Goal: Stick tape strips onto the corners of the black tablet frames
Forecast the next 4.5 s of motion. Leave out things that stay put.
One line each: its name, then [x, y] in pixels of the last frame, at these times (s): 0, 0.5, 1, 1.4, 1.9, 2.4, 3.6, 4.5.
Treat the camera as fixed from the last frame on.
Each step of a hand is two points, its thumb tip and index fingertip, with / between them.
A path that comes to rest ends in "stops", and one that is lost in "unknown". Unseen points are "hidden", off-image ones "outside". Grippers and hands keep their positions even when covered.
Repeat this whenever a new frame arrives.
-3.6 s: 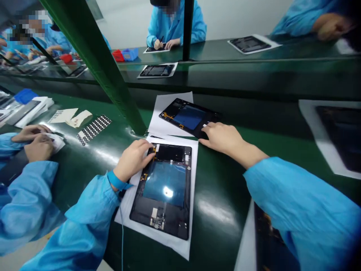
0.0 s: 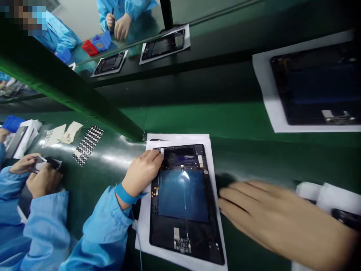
small white tape strip: [162, 152] [162, 152] [162, 152] [162, 153] [158, 147] [163, 159] [162, 164] [171, 163]
left hand: [161, 159]/[162, 159] [164, 157]/[165, 157] [148, 148]/[151, 144] [160, 157]/[161, 157] [153, 147]/[154, 150] [159, 164]/[161, 165] [160, 172]/[165, 170] [177, 181]/[175, 171]

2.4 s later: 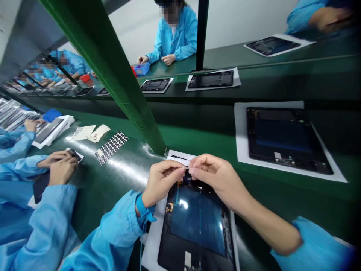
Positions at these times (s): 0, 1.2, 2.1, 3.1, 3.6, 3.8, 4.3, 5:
black tablet frame on white sheet: [285, 138] [285, 138] [285, 138] [225, 128] [239, 136] [353, 235] outside outside
left hand: [187, 170]/[185, 172] [184, 177]/[187, 177] [191, 190]/[189, 182] [180, 185]/[182, 174] [241, 169]/[256, 155] outside unknown
right hand: [189, 170]/[193, 171] [185, 174]/[187, 176] [191, 177]/[191, 175] [243, 156]/[241, 153] [295, 171]/[288, 170] unknown

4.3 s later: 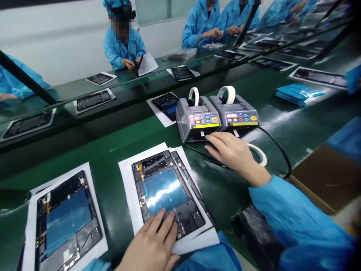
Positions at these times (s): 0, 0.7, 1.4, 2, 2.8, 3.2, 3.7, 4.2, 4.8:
small white tape strip: [202, 134] [173, 155] [176, 159] [172, 157] [171, 161] [171, 160] [171, 159] [171, 159] hidden
small white tape strip: [236, 134] [236, 134] [236, 134] [236, 134] [236, 134] [236, 134] [239, 129] [206, 161] [140, 167]
left hand: [181, 256]/[178, 226] [169, 173]/[166, 173] [172, 166]/[173, 163] [171, 162]/[172, 164] [170, 163]/[171, 166] [168, 163]/[170, 166] [170, 159]/[169, 162] [150, 181]/[149, 175] [146, 183]/[144, 173]
right hand: [209, 149]/[206, 144] [180, 157]/[178, 158] [178, 160]/[173, 158] [176, 157]/[173, 156] [175, 158]/[175, 161] [174, 162]/[174, 164] [239, 142]/[238, 133] [213, 161]/[206, 160] [144, 166]/[142, 166]

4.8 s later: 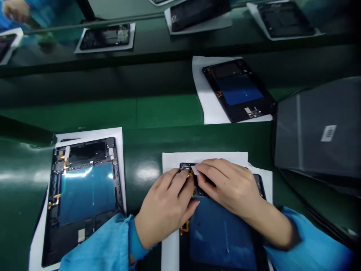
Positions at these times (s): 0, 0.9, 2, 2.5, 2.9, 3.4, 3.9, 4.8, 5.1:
black tablet frame on white sheet: [238, 90] [238, 90] [231, 89] [215, 91] [195, 85] [233, 241] [239, 244] stops
black tablet frame on white sheet: [85, 196] [85, 196] [85, 195] [89, 179] stops
small white tape strip: hidden hidden hidden hidden hidden hidden outside [217, 181] [213, 180]
left hand: [198, 201]/[194, 179] [171, 173]/[167, 166] [21, 170]/[16, 149] [193, 157]/[182, 128] [197, 88]/[190, 93] outside outside [216, 215]/[213, 187] [216, 214]/[212, 187]
right hand: [202, 171]/[197, 169] [202, 185]/[191, 176] [231, 112]/[236, 108] [227, 97]/[239, 92] [211, 99]/[213, 92] outside outside [220, 183]/[220, 181] [218, 183]/[216, 179]

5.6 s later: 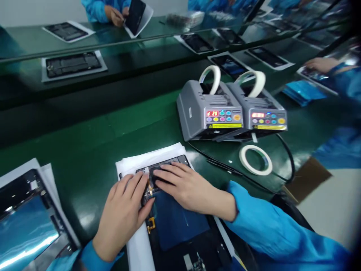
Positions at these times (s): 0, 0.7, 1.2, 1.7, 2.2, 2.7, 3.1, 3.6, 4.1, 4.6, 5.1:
small white tape strip: hidden [218, 131] [218, 133] [217, 151] [198, 166] [208, 177] [205, 179] [206, 186] [198, 171] stops
left hand: [151, 196]/[148, 175] [151, 195]/[150, 176] [151, 194]/[152, 176] [163, 195]/[158, 177] [198, 189]/[196, 175] [203, 178]/[198, 182] [194, 177]/[194, 180] [197, 188]/[198, 174] [192, 190]/[196, 176] stops
right hand: [173, 183]/[160, 176] [220, 144]/[219, 133] [221, 138]/[220, 133] [218, 151]/[217, 155] [205, 170]/[201, 166] [211, 177]/[201, 170] [209, 180]/[199, 171] [209, 185]/[198, 175] [203, 173]/[199, 169] [202, 174]/[198, 170] [203, 176]/[199, 172]

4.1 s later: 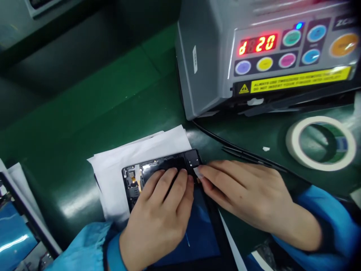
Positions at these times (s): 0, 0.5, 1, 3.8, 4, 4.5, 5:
small white tape strip: [255, 102] [255, 102] [255, 102] [255, 102] [241, 111] [181, 179] [182, 179]
right hand: [204, 177]/[199, 170] [204, 176]/[198, 171] [204, 179]/[199, 175] [237, 132]/[240, 120] [250, 122]/[242, 113] [188, 176]/[176, 165] [187, 176]/[174, 162]

